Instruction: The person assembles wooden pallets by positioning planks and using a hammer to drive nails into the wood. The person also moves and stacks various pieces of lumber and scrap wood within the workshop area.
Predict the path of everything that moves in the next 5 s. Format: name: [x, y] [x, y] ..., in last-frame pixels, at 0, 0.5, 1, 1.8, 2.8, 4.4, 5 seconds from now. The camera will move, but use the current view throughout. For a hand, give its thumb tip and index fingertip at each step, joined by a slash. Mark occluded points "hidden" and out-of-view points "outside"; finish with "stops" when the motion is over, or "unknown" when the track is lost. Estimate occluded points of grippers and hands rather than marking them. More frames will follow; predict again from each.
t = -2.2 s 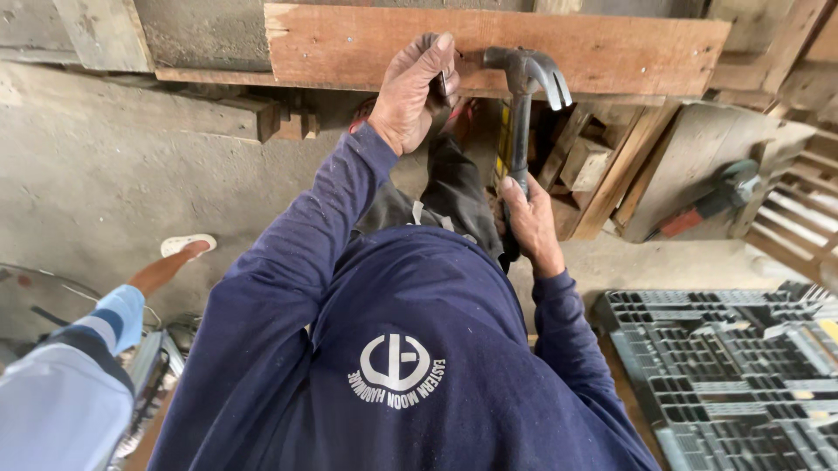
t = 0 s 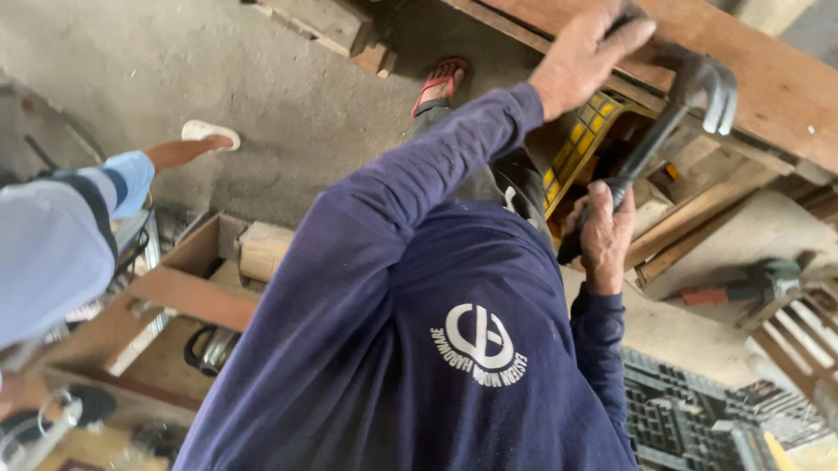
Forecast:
claw hammer: [651, 144] [647, 152] [670, 116] [805, 288] hidden outside outside
reddish plank with attached blocks: [694, 55] [672, 53] [651, 51] hidden [648, 40] [633, 45] [654, 8]
right hand: [597, 183]/[595, 189] [595, 185]/[588, 190] [607, 174]/[602, 181] [684, 233]/[673, 209] [704, 214]/[692, 203] outside [754, 28]/[760, 29]

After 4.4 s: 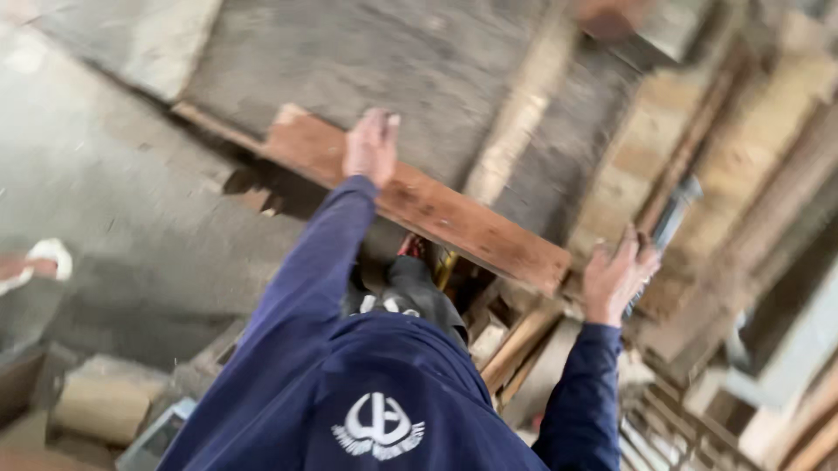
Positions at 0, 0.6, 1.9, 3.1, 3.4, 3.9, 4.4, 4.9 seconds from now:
claw hammer: [664, 233] [623, 232] hidden hidden hidden hidden hidden hidden
reddish plank with attached blocks: [419, 203] [400, 195] [106, 230] [182, 180] [179, 174] [173, 173] [164, 168] [161, 162]
left hand: [391, 120]/[385, 116] [363, 222]/[374, 221] [179, 268]/[200, 270] [175, 167]/[173, 193] [182, 166]/[176, 177] [175, 170]/[182, 171] [170, 167]/[182, 170] [185, 194]/[199, 199]
right hand: [594, 243]/[618, 228] [465, 196]/[478, 198] [168, 231]/[183, 240] [285, 224]/[283, 234] [269, 209]/[264, 218] [257, 205]/[255, 207] [243, 205]/[243, 206] [260, 220]/[259, 226]

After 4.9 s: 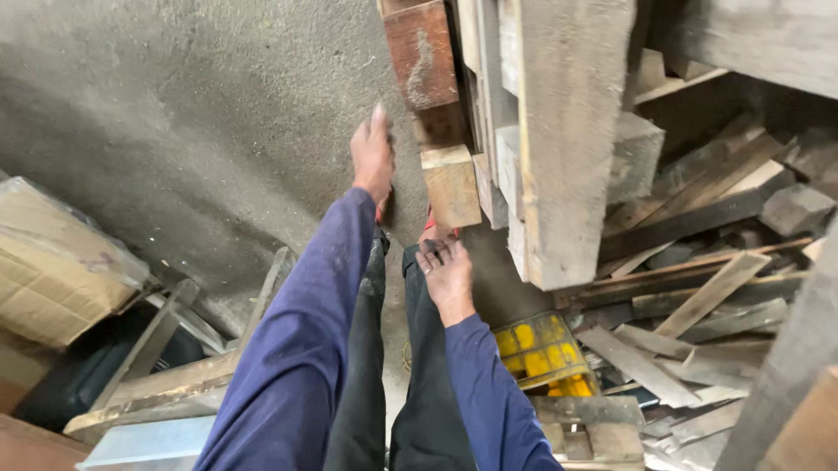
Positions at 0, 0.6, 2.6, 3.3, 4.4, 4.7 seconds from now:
left hand: [381, 110]/[385, 121] [493, 372]/[508, 366] outside outside outside outside
right hand: [457, 240]/[442, 238] [524, 379]/[505, 337] outside outside outside outside

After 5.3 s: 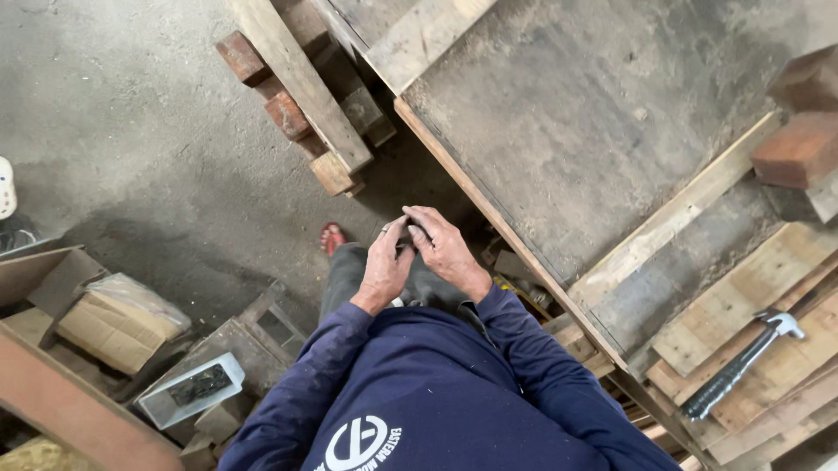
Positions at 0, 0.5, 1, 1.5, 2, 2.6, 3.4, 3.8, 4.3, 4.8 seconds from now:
left hand: [412, 245]/[408, 217] [231, 199]/[230, 170] [65, 81]/[70, 54] outside outside outside outside outside outside outside
right hand: [413, 230]/[408, 210] [235, 176]/[236, 165] [77, 82]/[85, 73] outside outside outside outside outside outside outside

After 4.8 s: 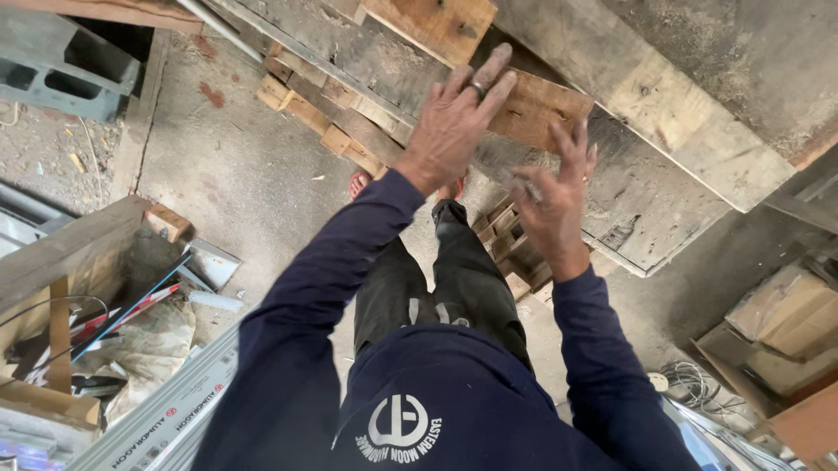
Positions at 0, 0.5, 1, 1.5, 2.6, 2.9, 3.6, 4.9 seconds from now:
brown wooden block: [537, 111] [547, 92] outside outside hidden hidden hidden hidden
yellowish wooden block with nail holes: [432, 21] [474, 21] outside outside hidden hidden hidden hidden
orange-brown wooden block: [300, 29] [300, 29] [300, 29] [300, 29] [300, 29] [310, 23] [229, 9] outside
left hand: [468, 108]/[507, 71] [454, 68]/outside outside [425, 192]/[425, 179] [246, 97]/[241, 79] [301, 53]/[287, 14] outside/[222, 14] outside
right hand: [506, 177]/[517, 166] [540, 115]/[594, 67] outside [427, 195]/[423, 188] outside outside outside outside

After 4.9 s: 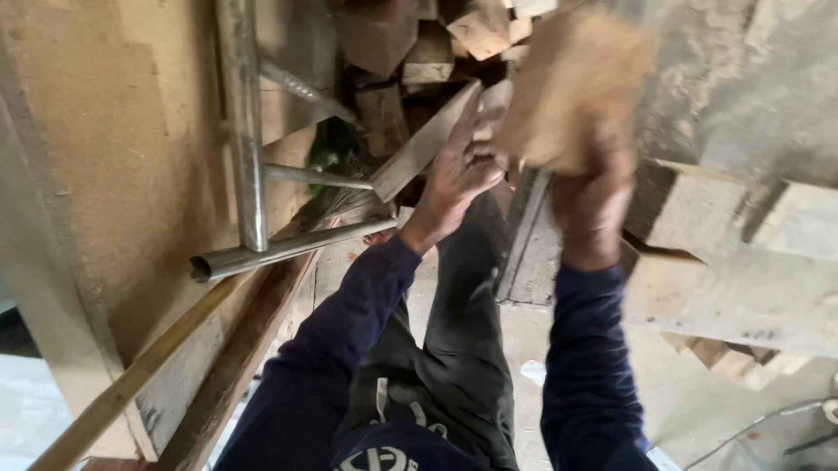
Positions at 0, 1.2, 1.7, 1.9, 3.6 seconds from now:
gray weathered wooden block: [377, 33] [377, 62] [404, 45] [482, 55] [370, 29]
large pale wooden block: hidden hidden [498, 59] [708, 91] outside
left hand: [493, 164]/[469, 95] [339, 88]/[374, 86] [403, 88]/[383, 82] [496, 105]/[453, 65] [371, 131]/[363, 116]

